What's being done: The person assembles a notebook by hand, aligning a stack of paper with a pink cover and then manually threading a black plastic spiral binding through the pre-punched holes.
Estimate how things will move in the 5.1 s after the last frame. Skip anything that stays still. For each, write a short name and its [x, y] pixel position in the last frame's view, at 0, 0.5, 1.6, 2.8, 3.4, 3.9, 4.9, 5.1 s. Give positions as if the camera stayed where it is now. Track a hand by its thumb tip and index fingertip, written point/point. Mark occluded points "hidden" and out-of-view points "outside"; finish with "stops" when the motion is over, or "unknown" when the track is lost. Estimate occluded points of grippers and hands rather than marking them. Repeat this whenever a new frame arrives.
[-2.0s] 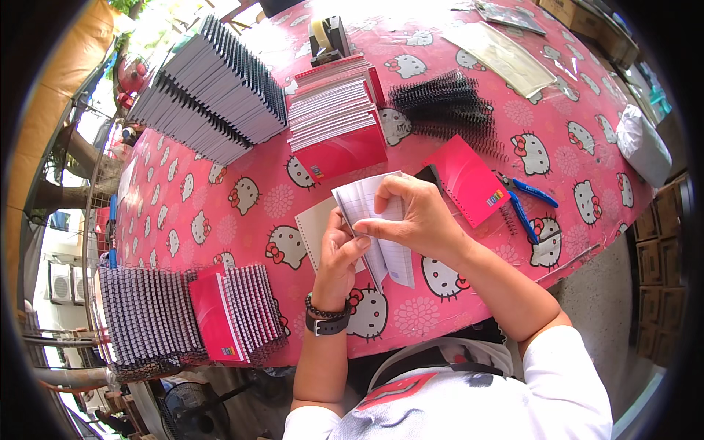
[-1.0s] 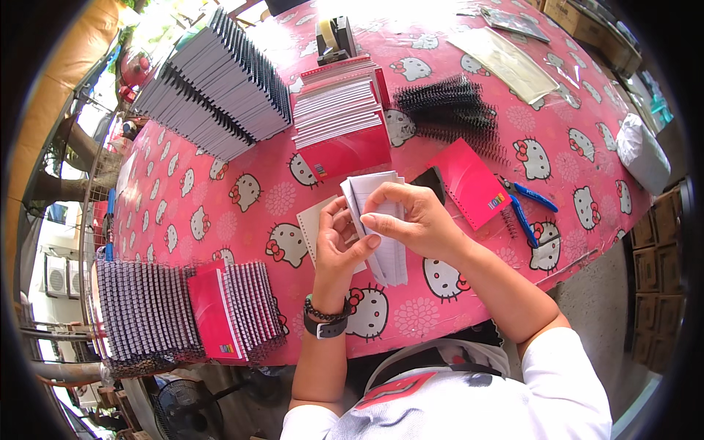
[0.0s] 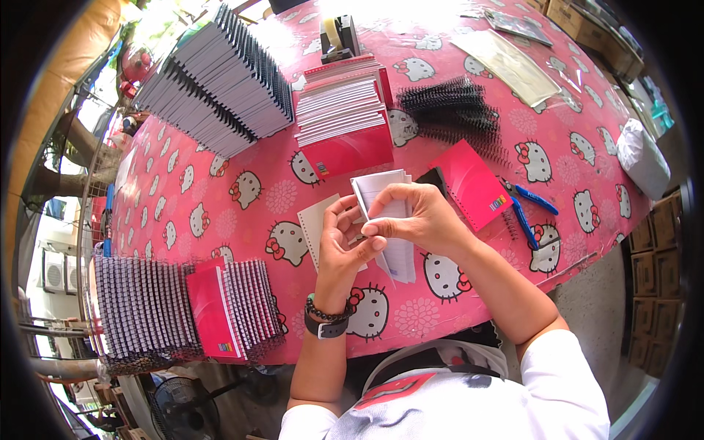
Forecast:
stack of lined punched paper: [385, 218] [382, 218] [384, 216] [376, 230] [386, 220] stops
right hand: [366, 231]/[377, 218] [366, 230]/[370, 217] [365, 228]/[377, 213] [368, 215]/[364, 220] [365, 229]/[375, 213] [366, 234]/[376, 215] [375, 217]/[370, 204] [366, 223]/[372, 209]

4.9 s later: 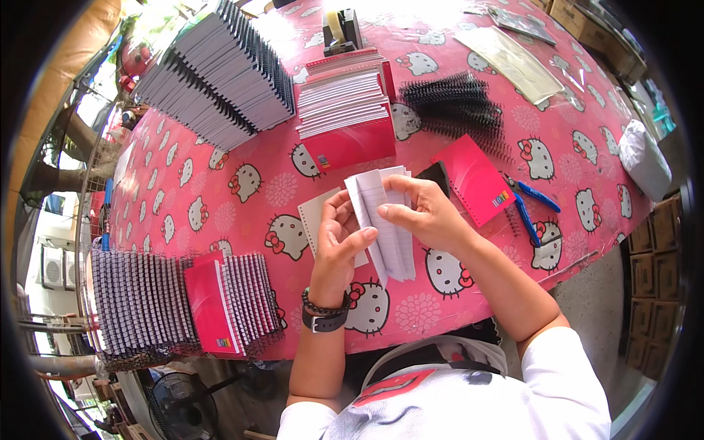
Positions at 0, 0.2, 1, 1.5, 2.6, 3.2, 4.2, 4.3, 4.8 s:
left hand: [372, 229]/[354, 191] [386, 229]/[357, 191] [387, 233]/[354, 188] [377, 231]/[353, 189] stops
right hand: [378, 211]/[372, 198] [369, 216]/[374, 202] [368, 218]/[378, 213] stops

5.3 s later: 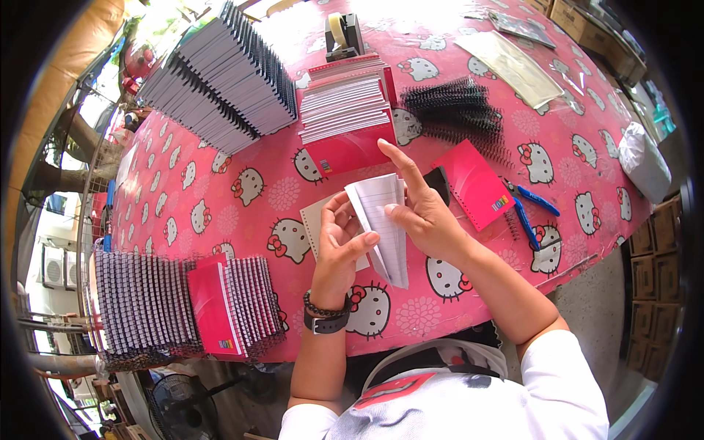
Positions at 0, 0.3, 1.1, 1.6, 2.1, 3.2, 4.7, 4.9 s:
stack of lined punched paper: [380, 224] [378, 225] [381, 226] [381, 226] [383, 228] hidden [341, 306] [367, 282]
left hand: [374, 234]/[350, 192] [379, 235]/[349, 192] [376, 235]/[349, 192] [370, 233]/[349, 193] [340, 216]/[348, 189] [174, 360]/[169, 356] [300, 314]/[266, 295] [391, 301]/[338, 268]
right hand: [384, 202]/[371, 177] [375, 217]/[376, 216] [367, 223]/[373, 222] [367, 221]/[374, 219] [375, 209]/[371, 201] [411, 205]/[408, 178] [359, 306]/[356, 297] [378, 292]/[377, 279]

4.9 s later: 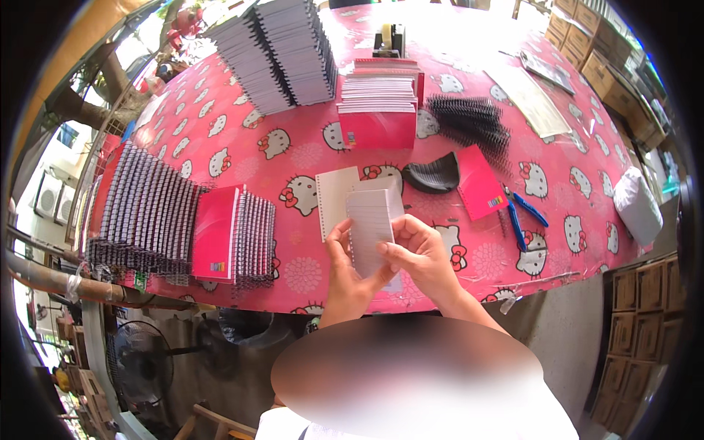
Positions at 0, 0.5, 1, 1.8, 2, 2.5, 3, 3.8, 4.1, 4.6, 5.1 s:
stack of lined punched paper: [372, 235] [363, 247] [362, 256] [360, 258] [359, 260] [359, 262] [357, 258] [357, 259] [356, 246] stops
left hand: [390, 259]/[347, 220] [373, 272]/[348, 240] [377, 286]/[352, 241] [363, 284]/[352, 243] [359, 283]/[352, 245] [358, 282]/[359, 246] [359, 285]/[353, 245] [354, 286]/[355, 247] [355, 281]/[335, 237] [356, 280]/[329, 236] [368, 284]/[336, 239]
right hand: [381, 244]/[381, 235] [358, 261]/[361, 246] [363, 272]/[365, 252] [363, 260]/[363, 250] [362, 260]/[364, 250] [361, 263]/[365, 237] [362, 266]/[369, 229] [358, 268]/[359, 235] [362, 261]/[364, 246] [363, 257]/[365, 251] [358, 271]/[361, 253]

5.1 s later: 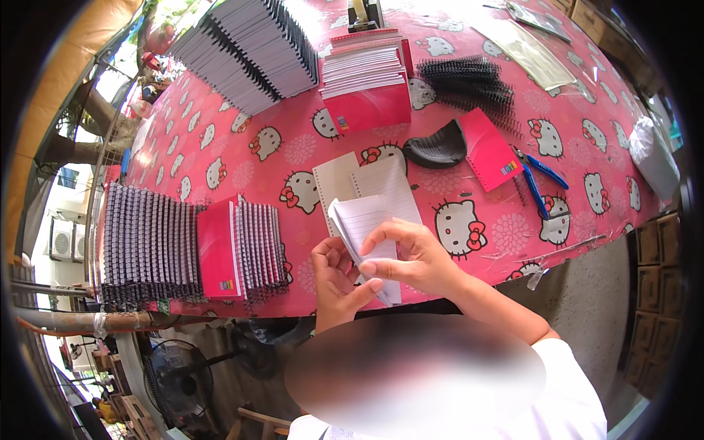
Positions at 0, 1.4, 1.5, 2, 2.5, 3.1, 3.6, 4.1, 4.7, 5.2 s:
stack of lined punched paper: [366, 242] [372, 245] [372, 245] [370, 245] [365, 250] [352, 246] [367, 228] [415, 188] [455, 148] [393, 199]
few loose lined sheets: hidden hidden hidden hidden hidden [323, 268] [300, 288] [154, 326] hidden hidden
left hand: [380, 281]/[341, 236] [382, 287]/[346, 238] [381, 287]/[345, 239] [379, 287]/[343, 238] [372, 285]/[342, 237] [326, 274]/[335, 250] [273, 295]/[295, 254] [152, 328]/[147, 328] [162, 351]/[152, 355] [355, 228]/[348, 208]
right hand: [367, 268]/[368, 249] [368, 272]/[381, 258] [367, 271]/[380, 257] [366, 270]/[380, 253] [388, 258]/[365, 240] [367, 265]/[347, 260] [377, 235]/[371, 211] [426, 198]/[420, 160] [466, 167]/[464, 137] [425, 199]/[403, 205]

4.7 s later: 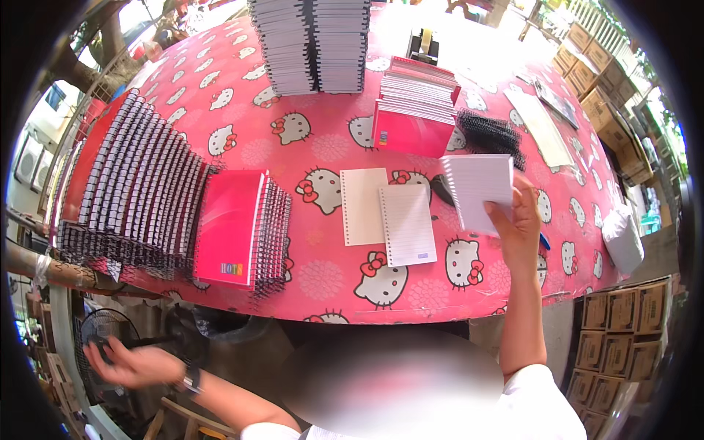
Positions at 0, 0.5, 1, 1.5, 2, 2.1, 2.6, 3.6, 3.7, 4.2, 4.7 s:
stack of lined punched paper: [482, 194] [403, 223] [405, 223] [400, 223] [345, 261] [345, 263] [356, 243] [398, 243] [395, 243] [400, 258] [374, 246]
pink back cover with cream inside: [363, 206] [363, 206] [363, 206] [384, 176] [378, 208] [378, 208] [387, 249] [399, 230] [395, 235] hidden hidden
pink front cover with logo: [498, 202] [498, 202] [498, 202] [498, 202] [498, 202] [498, 202] [498, 202] [498, 202] [498, 202] [498, 202] [519, 190]
left hand: [113, 327]/[100, 329] [369, 241]/[369, 219] [362, 237]/[353, 202] [387, 215]/[378, 210] [327, 253]/[316, 234] [325, 254]/[307, 232] [355, 241]/[322, 211] [385, 242]/[370, 229] [382, 244]/[366, 232] [376, 241]/[371, 229] [348, 237]/[343, 228]
right hand: [485, 212]/[493, 188] [430, 230]/[412, 230] [416, 219]/[426, 191] [410, 222]/[423, 206] [386, 199]/[389, 161] [384, 194]/[388, 168] [417, 275]/[418, 262] [424, 232]/[423, 226] [419, 241]/[422, 231] [422, 242]/[426, 230] [522, 185]/[531, 168]

